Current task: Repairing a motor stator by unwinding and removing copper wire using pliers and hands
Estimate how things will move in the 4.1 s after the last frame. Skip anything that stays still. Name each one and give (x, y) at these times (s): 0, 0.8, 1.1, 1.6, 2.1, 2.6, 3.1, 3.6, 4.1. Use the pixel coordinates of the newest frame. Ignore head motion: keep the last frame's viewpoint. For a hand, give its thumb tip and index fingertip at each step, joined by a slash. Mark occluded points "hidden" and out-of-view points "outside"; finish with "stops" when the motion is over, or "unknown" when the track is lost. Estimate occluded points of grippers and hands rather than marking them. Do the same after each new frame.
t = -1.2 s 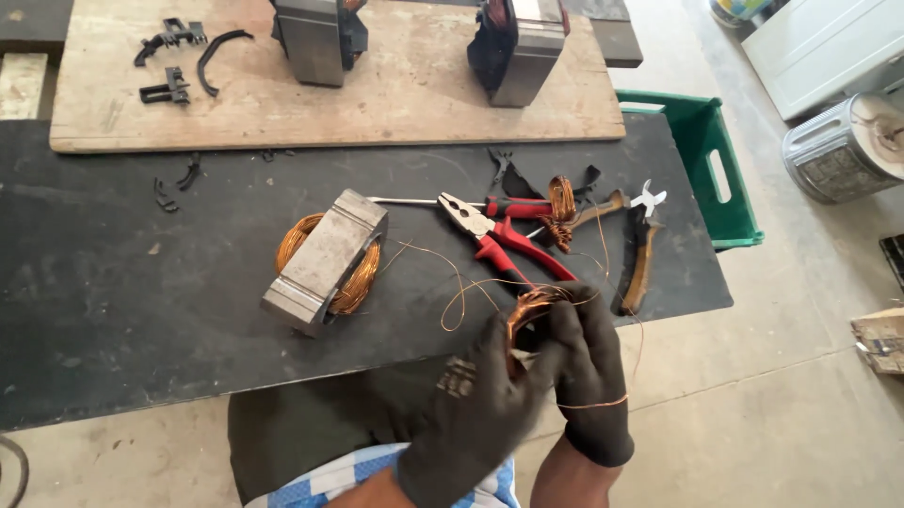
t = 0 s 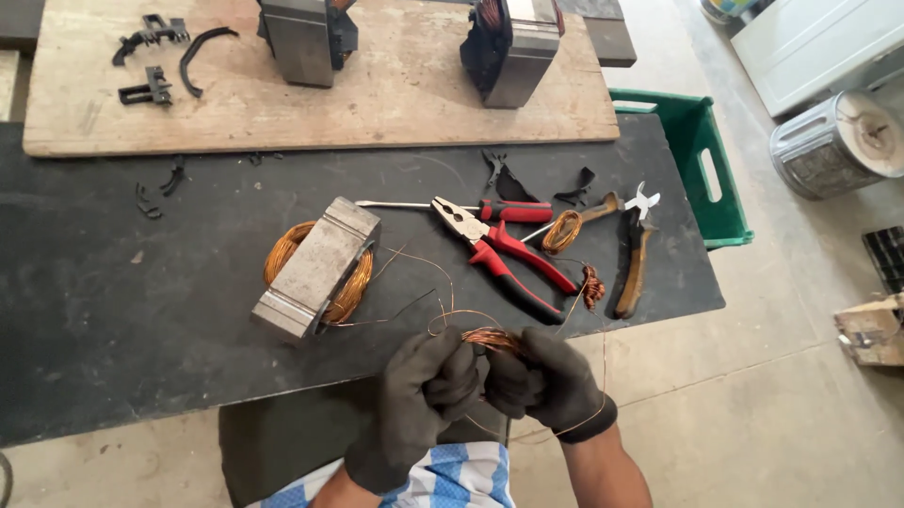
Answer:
large loose copper wire coil: (489, 358) (479, 355) (479, 351) (488, 349) (470, 284) (464, 333) stops
left hand: (451, 331)/(437, 381) (475, 332)/(453, 367) (457, 318)/(440, 366) (448, 298)/(428, 344) (461, 283)/(448, 285) (479, 329)/(409, 297) (469, 383)/(417, 354) outside outside
right hand: (533, 335)/(533, 372) (500, 331)/(515, 361) (514, 320)/(517, 353) (538, 313)/(540, 341) (567, 376)/(544, 340) (604, 338)/(581, 335) (590, 244)/(621, 208) (524, 478)/(503, 408) outside

